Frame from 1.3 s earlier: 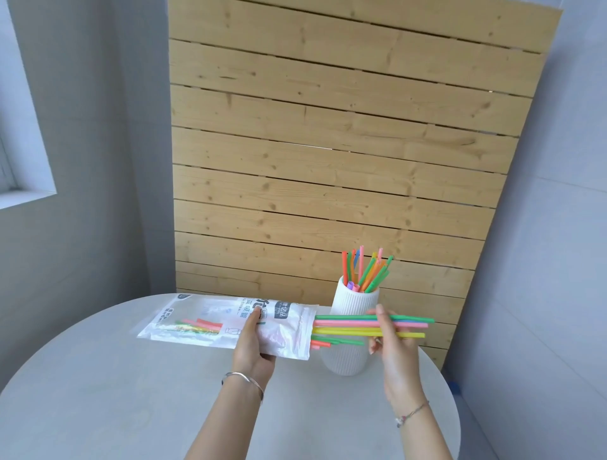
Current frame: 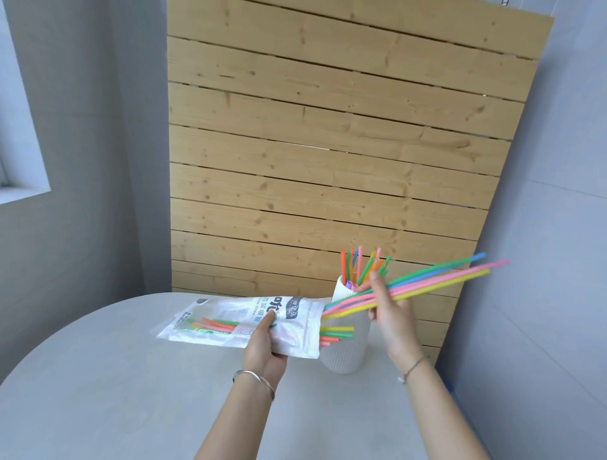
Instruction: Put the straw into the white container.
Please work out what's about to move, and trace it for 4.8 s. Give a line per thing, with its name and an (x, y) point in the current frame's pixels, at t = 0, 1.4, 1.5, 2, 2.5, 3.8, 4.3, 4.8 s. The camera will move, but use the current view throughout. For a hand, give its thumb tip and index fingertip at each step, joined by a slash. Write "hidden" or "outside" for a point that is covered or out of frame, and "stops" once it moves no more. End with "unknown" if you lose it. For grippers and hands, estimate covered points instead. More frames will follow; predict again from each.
white plastic straw package: (242, 325) (238, 322) (239, 323) (239, 325) (240, 325) (281, 334) (286, 368) (286, 368)
bunch of green, blue, pink and yellow straws: (408, 287) (382, 240) (376, 243) (371, 255) (371, 262) hidden hidden hidden
left hand: (282, 312)/(287, 310) (274, 306)/(277, 305) (275, 306)/(277, 305) (276, 309)/(278, 307) (278, 309)/(280, 307) (304, 323)/(304, 332) (335, 297)/(318, 275) (358, 275)/(353, 273)
right hand: (371, 272)/(360, 294) (365, 224)/(358, 240) (362, 227)/(349, 239) (365, 227)/(361, 232) (393, 171)/(381, 185) (360, 235)/(358, 243) (361, 238)/(357, 244) (371, 221)/(365, 234)

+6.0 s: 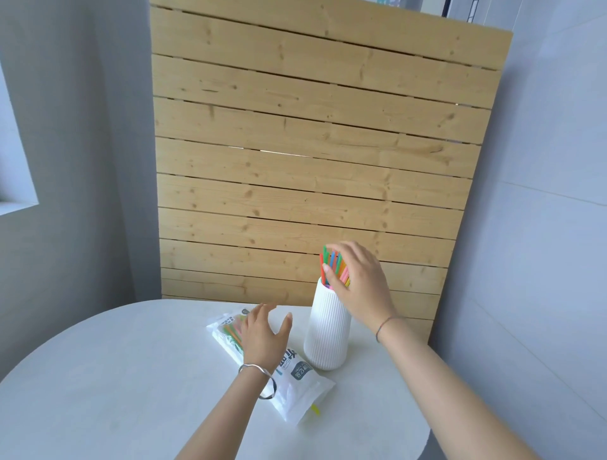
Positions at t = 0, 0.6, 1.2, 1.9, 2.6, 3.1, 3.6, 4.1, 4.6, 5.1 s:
white plastic straw package: (270, 365) (270, 363) (239, 341) (215, 294) (221, 331) (217, 333) (232, 330) (239, 321) stops
bunch of green, coral and yellow straws: hidden hidden hidden hidden (240, 330) (297, 328) (336, 323) (405, 236) (378, 235) (351, 250)
left hand: (288, 313)/(275, 304) (273, 347)/(239, 346) (245, 316)/(263, 324) (233, 290)/(229, 288) (227, 313)/(239, 312) (236, 317)/(242, 320) (255, 318)/(260, 316) (258, 309)/(262, 306) stops
right hand: (326, 264)/(327, 248) (285, 393)/(305, 387) (268, 361)/(271, 348) (282, 343)/(268, 343) (299, 319)/(302, 326) (308, 309)/(309, 309) (332, 303)/(327, 315) (409, 211)/(386, 236) (370, 217)/(362, 244) (340, 229)/(327, 235)

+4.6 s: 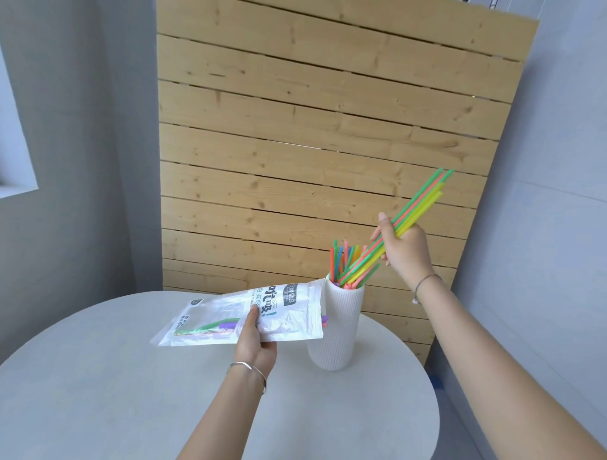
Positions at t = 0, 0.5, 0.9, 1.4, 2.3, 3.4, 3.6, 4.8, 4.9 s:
white plastic straw package: (245, 316) (244, 318) (241, 318) (240, 317) (235, 265) (197, 300) (209, 310) (231, 313) (233, 313)
bunch of green, coral and yellow straws: (394, 232) (363, 247) (355, 266) hidden hidden hidden hidden hidden hidden
bunch of purple, pink and green straws: hidden hidden hidden hidden (267, 309) (289, 327) (303, 330) (424, 227) (429, 216)
orange straw: hidden hidden hidden hidden (225, 278) hidden hidden (309, 311) hidden
left hand: (264, 303)/(269, 303) (262, 304)/(268, 300) (260, 304)/(265, 303) (259, 303)/(265, 301) (269, 276)/(266, 281) (210, 295)/(203, 301) (229, 304)/(216, 311) (244, 305)/(245, 310) (247, 305)/(247, 310)
right hand: (384, 213)/(374, 241) (351, 225)/(336, 231) (350, 217)/(384, 169) (330, 255)/(329, 226) (298, 336)/(287, 331) (317, 324)/(321, 329) (333, 315)/(335, 319) (408, 208)/(393, 228) (410, 199)/(396, 220)

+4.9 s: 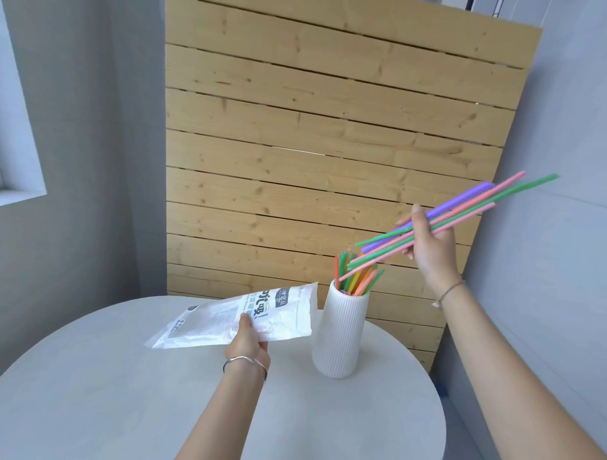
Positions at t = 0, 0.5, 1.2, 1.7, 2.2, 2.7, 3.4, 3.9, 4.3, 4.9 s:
white plastic straw package: (237, 319) (237, 319) (237, 320) (237, 320) (237, 322) (236, 323) (232, 314) (270, 279) (230, 278) (228, 316)
bunch of purple, pink and green straws: (434, 223) (390, 234) (373, 248) (364, 265) (356, 277) (356, 277) hidden hidden hidden hidden
orange straw: hidden hidden hidden hidden hidden hidden hidden (263, 279) (271, 314) (378, 257)
left hand: (252, 311)/(252, 316) (251, 311)/(252, 316) (248, 312)/(249, 317) (248, 312)/(250, 318) (249, 313)/(249, 320) (247, 315)/(248, 322) (244, 308)/(248, 313) (280, 285)/(277, 283) (241, 278)/(239, 278) (239, 309)/(242, 304)
right hand: (415, 206)/(401, 227) (363, 229)/(363, 250) (354, 234)/(356, 243) (359, 223)/(383, 181) (345, 244)/(350, 212) (333, 274)/(383, 243) (347, 260)/(348, 246) (298, 351)/(282, 350) (284, 353)/(285, 361) (424, 225)/(409, 235)

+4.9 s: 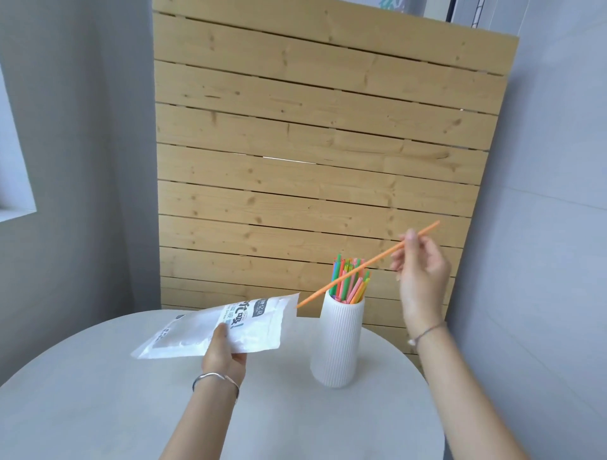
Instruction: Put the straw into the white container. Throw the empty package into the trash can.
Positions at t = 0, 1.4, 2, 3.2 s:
white plastic straw package: (221, 328) (230, 310) (286, 348) outside
left hand: (232, 321)/(235, 316) (233, 308)/(246, 306) (261, 312)/(252, 339) outside/(438, 440)
right hand: (411, 230)/(396, 241) (296, 316)/(290, 319) (315, 336)/(311, 338) outside

